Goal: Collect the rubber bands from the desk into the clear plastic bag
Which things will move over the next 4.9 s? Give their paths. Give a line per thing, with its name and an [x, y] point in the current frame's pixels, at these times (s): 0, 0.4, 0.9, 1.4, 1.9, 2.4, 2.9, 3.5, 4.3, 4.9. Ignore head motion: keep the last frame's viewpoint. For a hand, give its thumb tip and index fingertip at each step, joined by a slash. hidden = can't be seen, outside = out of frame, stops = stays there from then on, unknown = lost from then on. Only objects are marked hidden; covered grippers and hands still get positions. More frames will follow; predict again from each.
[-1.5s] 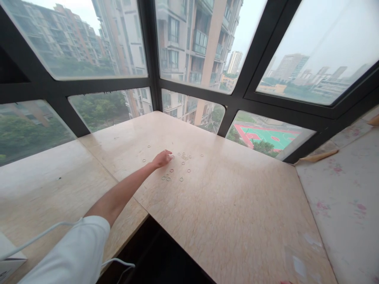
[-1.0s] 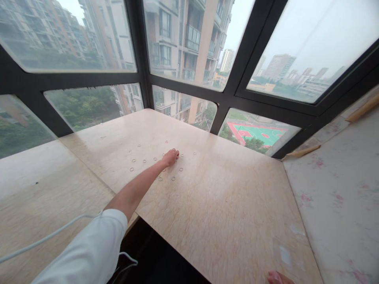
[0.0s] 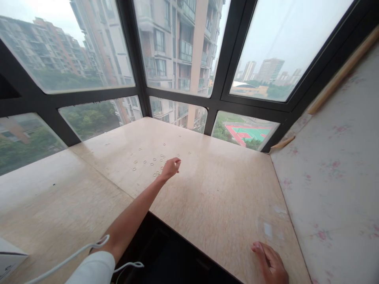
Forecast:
yellow rubber band: [179, 162] [210, 208] [210, 208] [195, 196] [189, 190] [197, 196] [228, 208] [274, 220] hidden hidden
left hand: [181, 164]/[183, 164] [200, 190]/[203, 188] [201, 195]/[202, 194] [192, 196]/[194, 195] [184, 194]/[185, 193] [185, 194]/[186, 192] [188, 194]/[188, 192] [190, 195]/[190, 192] [182, 187]/[182, 204] [154, 177]/[155, 176]
right hand: [255, 247]/[254, 247] [255, 246]/[253, 246] [225, 227]/[222, 230] [197, 201]/[191, 200] [192, 191]/[189, 191] [201, 202]/[197, 200] [228, 206]/[227, 207] [278, 219]/[275, 217] [243, 237]/[247, 255] [242, 238]/[242, 244]

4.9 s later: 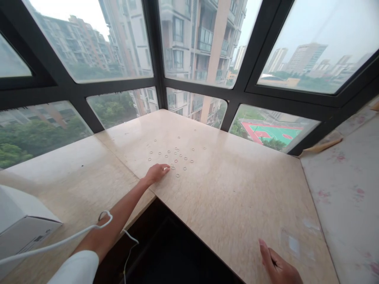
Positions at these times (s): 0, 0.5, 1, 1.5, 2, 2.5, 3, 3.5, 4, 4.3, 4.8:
green rubber band: [166, 156] [166, 155] [165, 155] [161, 164] stops
left hand: [168, 168]/[169, 168] [164, 154]/[165, 153] [165, 157]/[164, 157] [173, 155]/[171, 156] [239, 173]/[236, 171] [292, 225]/[292, 225] [239, 197]/[242, 199] [214, 187]/[216, 190] [210, 181]/[214, 181] [212, 182]/[212, 186] [211, 183]/[210, 186]

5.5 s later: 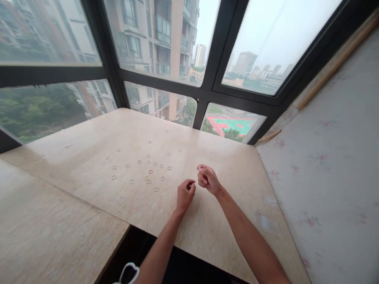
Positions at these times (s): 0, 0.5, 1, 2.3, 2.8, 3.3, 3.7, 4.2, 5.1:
thin olive rubber band: [198, 168] [269, 205] [274, 214] hidden hidden hidden hidden hidden hidden
olive rubber band: [127, 166] [127, 166] [127, 166] [127, 166] [126, 166] [132, 170] [173, 167] [246, 192] hidden
left hand: [194, 184]/[196, 184] [195, 184]/[195, 182] [196, 185]/[195, 182] [122, 170]/[127, 166] [127, 169]/[126, 172] [131, 170]/[130, 171] [174, 167]/[173, 168] [247, 193]/[245, 193] [233, 199]/[233, 199]
right hand: [198, 170]/[199, 172] [268, 203]/[266, 204] [278, 214]/[271, 210] [240, 238]/[234, 231] unknown

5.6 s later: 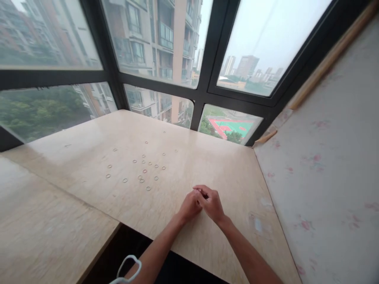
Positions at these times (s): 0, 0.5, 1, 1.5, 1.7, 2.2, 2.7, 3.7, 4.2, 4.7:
thin olive rubber band: [144, 156] [144, 156] [148, 157] [167, 157] [186, 163] [259, 211] [260, 217] hidden hidden hidden
right hand: [196, 191]/[192, 190] [144, 157]/[143, 156] [150, 158]/[151, 160] [169, 158]/[168, 160] [186, 162]/[187, 164] [260, 210]/[259, 210] [263, 218]/[258, 215] unknown

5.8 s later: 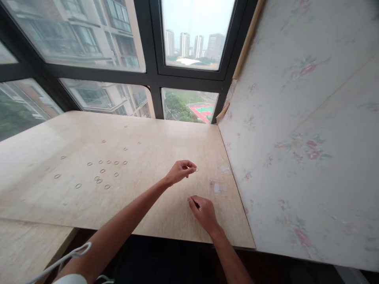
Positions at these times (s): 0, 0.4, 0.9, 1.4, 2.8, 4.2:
dark olive rubber band: [196, 169] [216, 178] hidden hidden hidden hidden
thin brownish rubber band: [126, 149] [126, 149] [126, 149] [126, 149] [163, 156] hidden
left hand: [197, 169]/[196, 170] [214, 178]/[217, 178] [178, 176]/[175, 179] [164, 176]/[158, 181] [160, 171]/[154, 177] [158, 177]/[149, 181]
right hand: [190, 198]/[189, 206] [191, 198]/[190, 207] [190, 200]/[191, 209] [155, 165]/[157, 170] [159, 155]/[163, 159] [204, 202]/[204, 202]

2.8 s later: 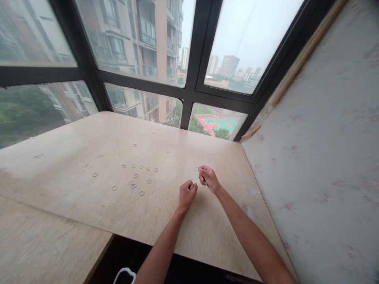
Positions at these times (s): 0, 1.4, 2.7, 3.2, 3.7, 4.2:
green rubber band: [114, 188] [114, 188] [120, 191] [197, 181] [260, 204] [253, 209]
left hand: [195, 184]/[189, 190] [194, 190]/[186, 194] [120, 193]/[119, 193] [200, 182]/[195, 181] [261, 204]/[258, 204] [243, 195]/[242, 194]
right hand: [198, 169]/[198, 172] [244, 227]/[239, 226] [242, 231]/[238, 226] [242, 226]/[237, 226] stops

